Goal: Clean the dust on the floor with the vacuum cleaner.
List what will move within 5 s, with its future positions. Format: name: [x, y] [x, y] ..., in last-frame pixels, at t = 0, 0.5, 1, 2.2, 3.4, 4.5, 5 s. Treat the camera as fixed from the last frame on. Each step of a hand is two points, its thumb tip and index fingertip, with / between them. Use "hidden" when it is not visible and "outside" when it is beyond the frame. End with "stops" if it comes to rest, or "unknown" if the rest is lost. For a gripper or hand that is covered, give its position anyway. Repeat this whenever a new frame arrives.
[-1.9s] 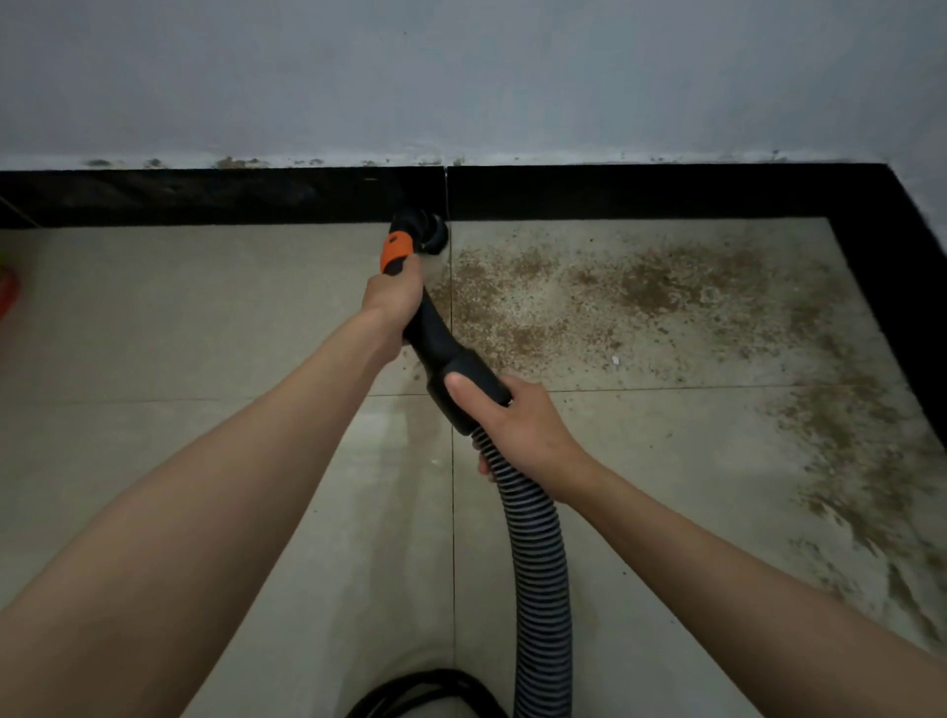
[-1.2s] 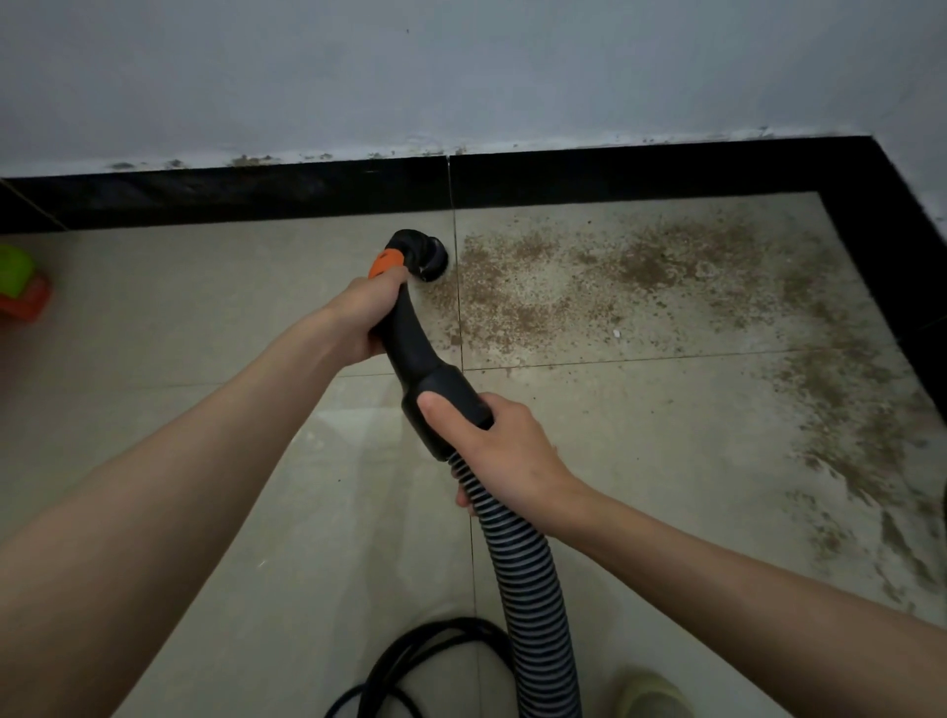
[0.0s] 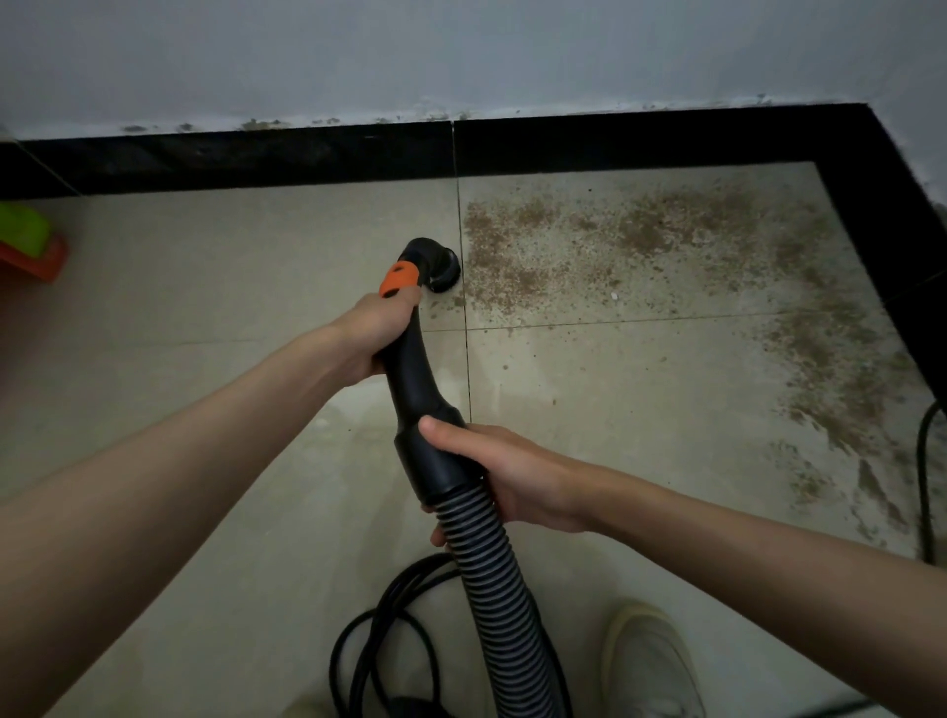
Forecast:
black and orange vacuum wand with hose: [411, 382] [411, 412] [392, 337] [412, 401] [430, 353] [522, 280] [521, 292]
left hand: [418, 289]/[414, 314] [416, 310]/[411, 333] [390, 249]/[382, 270] [427, 286]/[425, 320] [407, 254]/[416, 289] [482, 218]/[479, 253] [495, 221]/[506, 253]
right hand: [416, 428]/[409, 465] [403, 470]/[400, 492] [384, 376]/[393, 401] [411, 482]/[411, 492] [442, 404]/[447, 406] [557, 304]/[562, 307] [549, 309]/[542, 333]

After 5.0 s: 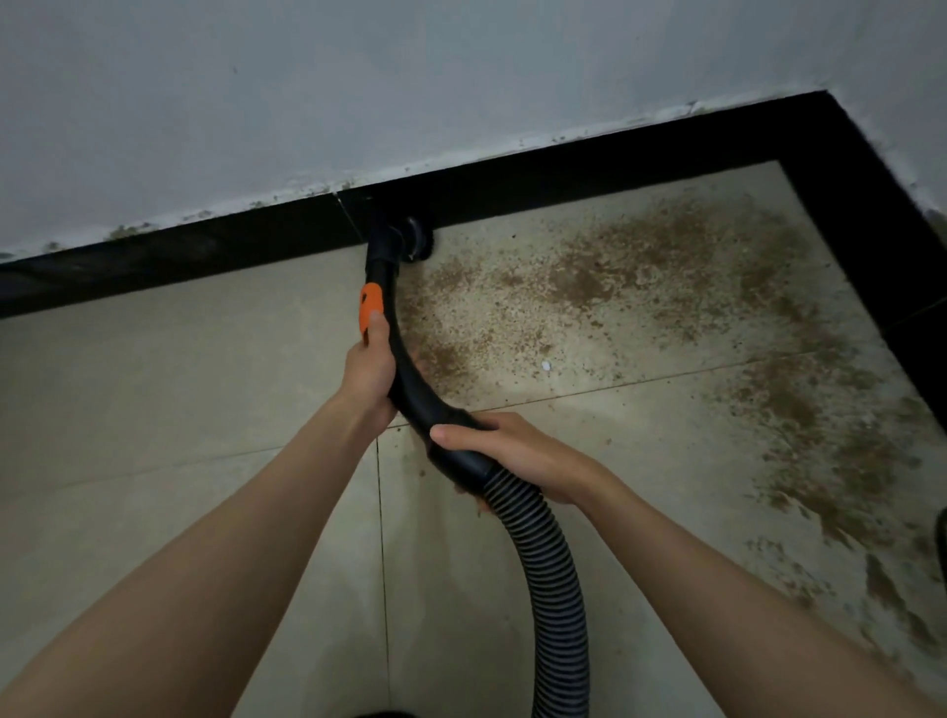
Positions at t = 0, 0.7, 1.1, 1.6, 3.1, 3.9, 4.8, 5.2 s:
black and orange vacuum wand with hose: [413, 397] [446, 385] [516, 349] [516, 345] [392, 418] [526, 398] [472, 368] [355, 411]
left hand: [379, 310]/[407, 339] [426, 295]/[425, 320] [505, 253]/[499, 283] [509, 251]/[502, 280] [371, 315]/[389, 349] [513, 288]/[512, 322] [459, 261]/[463, 301] [335, 310]/[354, 342]
right hand: [427, 434]/[435, 452] [443, 433]/[462, 428] [505, 380]/[523, 398] [507, 373]/[518, 389] [382, 463]/[409, 484] [523, 436]/[541, 466] [465, 394]/[481, 425] [344, 443]/[370, 484]

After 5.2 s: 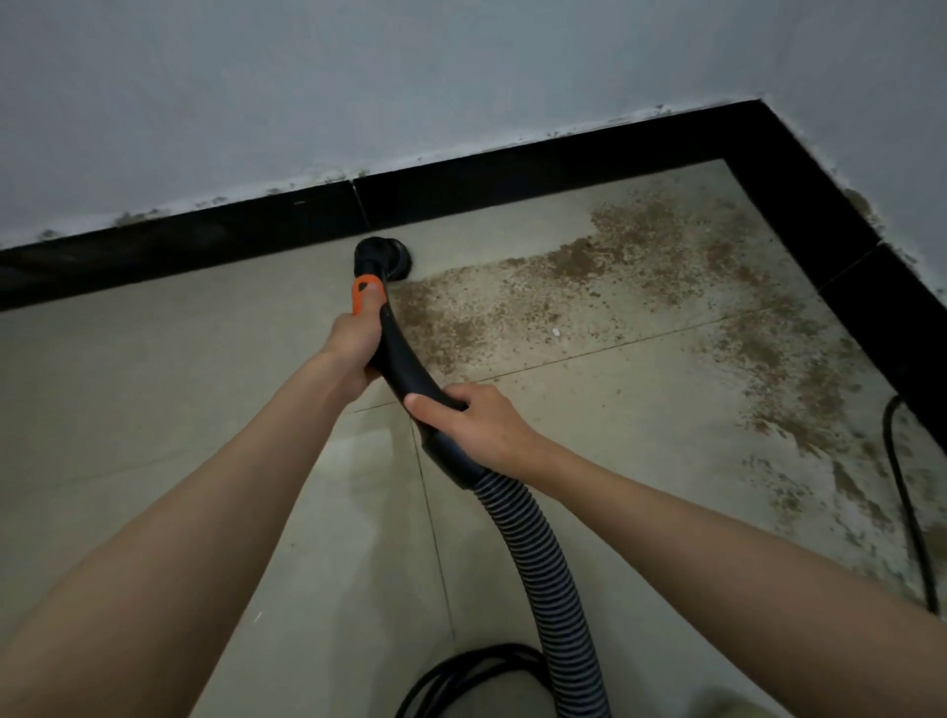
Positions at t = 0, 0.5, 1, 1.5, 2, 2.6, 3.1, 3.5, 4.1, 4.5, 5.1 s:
black and orange vacuum wand with hose: [402, 370] [404, 406] [426, 402] [491, 389] [559, 377] [595, 352] [595, 351] [595, 369] [598, 403] [568, 402] [562, 384]
left hand: [376, 280]/[384, 316] [372, 317]/[389, 351] [391, 313]/[405, 348] [457, 298]/[468, 330] [527, 285]/[540, 322] [573, 258]/[577, 295] [586, 255]/[585, 295] [591, 272]/[593, 316] [606, 299]/[607, 344] [576, 295]/[573, 336] [569, 286]/[565, 323]
right hand: [407, 392]/[433, 427] [407, 437]/[442, 470] [434, 434]/[458, 460] [500, 418]/[526, 449] [572, 403]/[591, 436] [605, 370]/[621, 403] [601, 369]/[611, 405] [597, 391]/[604, 425] [600, 430]/[602, 464] [570, 430]/[575, 465] [556, 409]/[566, 451]

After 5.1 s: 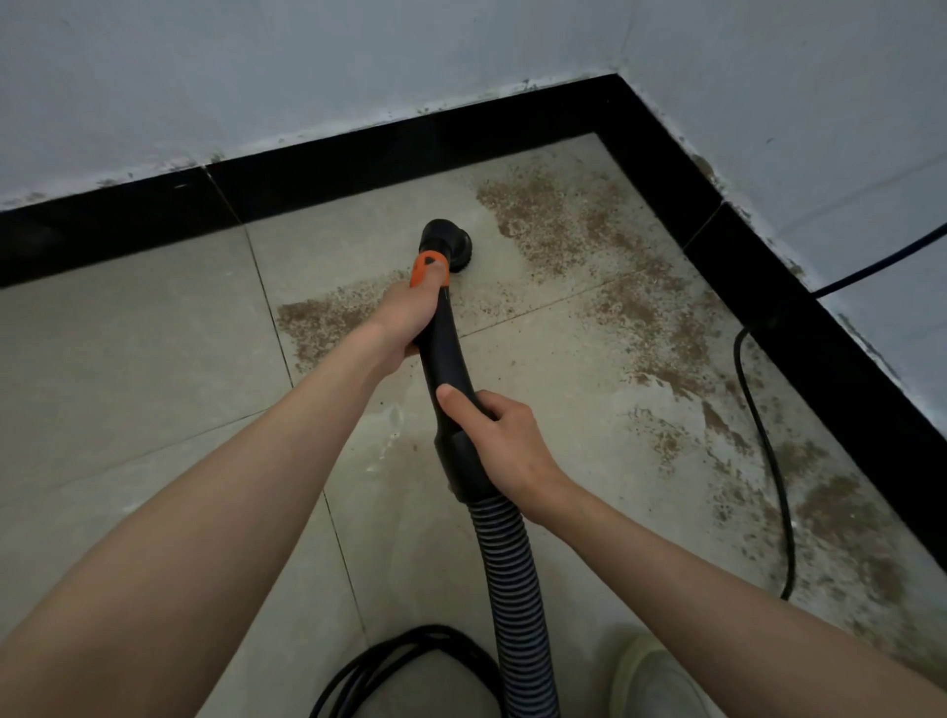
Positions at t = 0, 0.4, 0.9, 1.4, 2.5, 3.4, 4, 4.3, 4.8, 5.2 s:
black and orange vacuum wand with hose: [442, 360] [369, 380] [228, 470] [289, 467] [355, 435] [439, 347] [457, 342] [454, 359] [382, 371] [280, 427]
left hand: [443, 261]/[446, 299] [359, 272]/[372, 308] [176, 350]/[202, 389] [234, 360]/[255, 393] [312, 330]/[319, 359] [406, 250]/[411, 293] [441, 243]/[445, 284] [452, 258]/[455, 302] [374, 259]/[382, 299] [279, 287]/[306, 335]
right hand: [433, 384]/[447, 424] [368, 414]/[392, 448] [211, 514]/[260, 528] [283, 511]/[321, 526] [355, 472]/[381, 495] [438, 366]/[457, 395] [455, 359]/[474, 392] [453, 382]/[466, 416] [378, 400]/[400, 445] [249, 470]/[273, 526]

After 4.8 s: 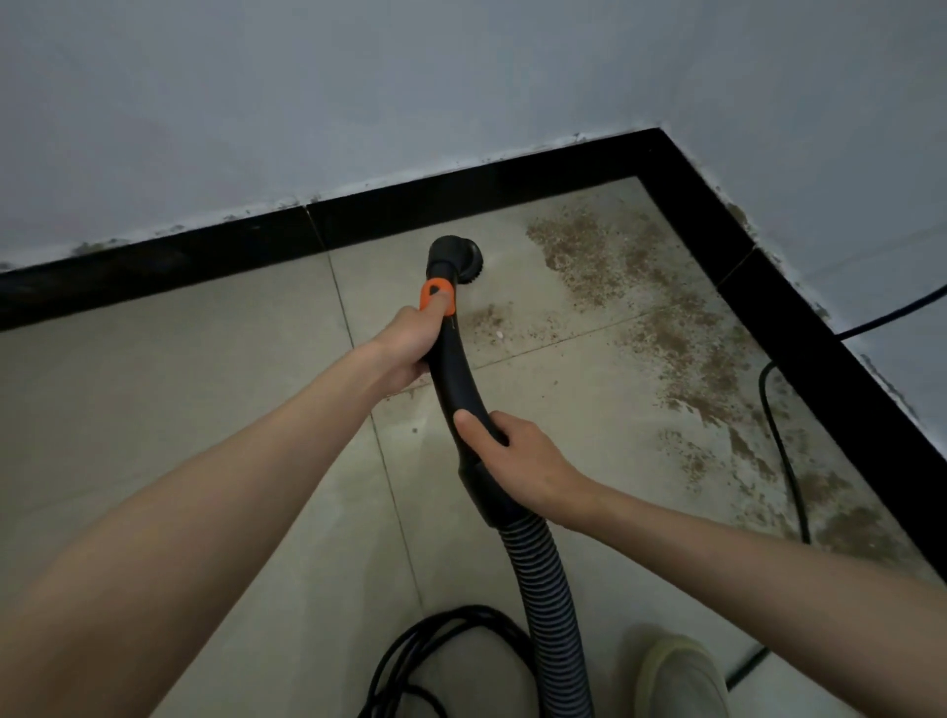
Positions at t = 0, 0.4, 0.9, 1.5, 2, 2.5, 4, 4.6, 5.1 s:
black and orange vacuum wand with hose: [453, 385] [379, 425] [351, 477] [387, 500] [430, 478] [468, 451] [459, 436] [417, 515] [449, 529]
left hand: [448, 293]/[450, 325] [379, 315]/[395, 353] [312, 381]/[343, 417] [345, 414]/[371, 443] [395, 392]/[412, 424] [438, 369]/[452, 399] [439, 354]/[441, 382] [376, 428]/[390, 452] [407, 441]/[422, 464]
right hand: [454, 408]/[468, 446] [363, 456]/[376, 501] [347, 501]/[382, 523] [389, 524]/[417, 547] [434, 504]/[460, 533] [477, 473]/[497, 499] [462, 456]/[476, 489] [424, 543]/[451, 574] [458, 562]/[483, 588]

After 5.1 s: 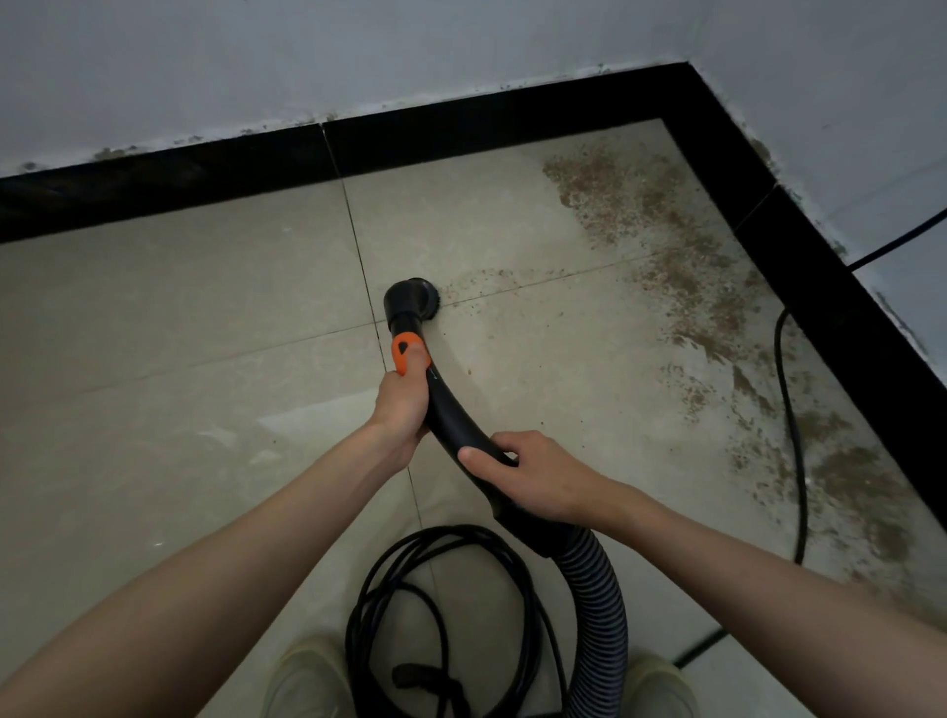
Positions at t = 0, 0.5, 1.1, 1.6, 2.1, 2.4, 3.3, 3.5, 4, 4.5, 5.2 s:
black and orange vacuum wand with hose: [450, 423] [491, 405] [554, 383] [550, 372] [433, 409] [401, 433] [435, 473] [469, 442] [550, 415] [498, 427] [411, 543]
left hand: [414, 343]/[428, 371] [465, 322]/[479, 353] [547, 304]/[550, 339] [550, 293]/[550, 328] [405, 309]/[417, 342] [370, 339]/[382, 369] [419, 382]/[438, 417] [458, 356]/[473, 394] [557, 340]/[557, 376] [504, 339]/[504, 375] [414, 428]/[421, 466]
right hand: [456, 443]/[478, 473] [496, 422]/[511, 454] [556, 403]/[573, 439] [552, 391]/[566, 426] [442, 435]/[463, 464] [407, 460]/[432, 499] [430, 496]/[442, 524] [463, 461]/[476, 489] [541, 421]/[545, 448] [493, 439]/[500, 474] [403, 595]/[409, 629]

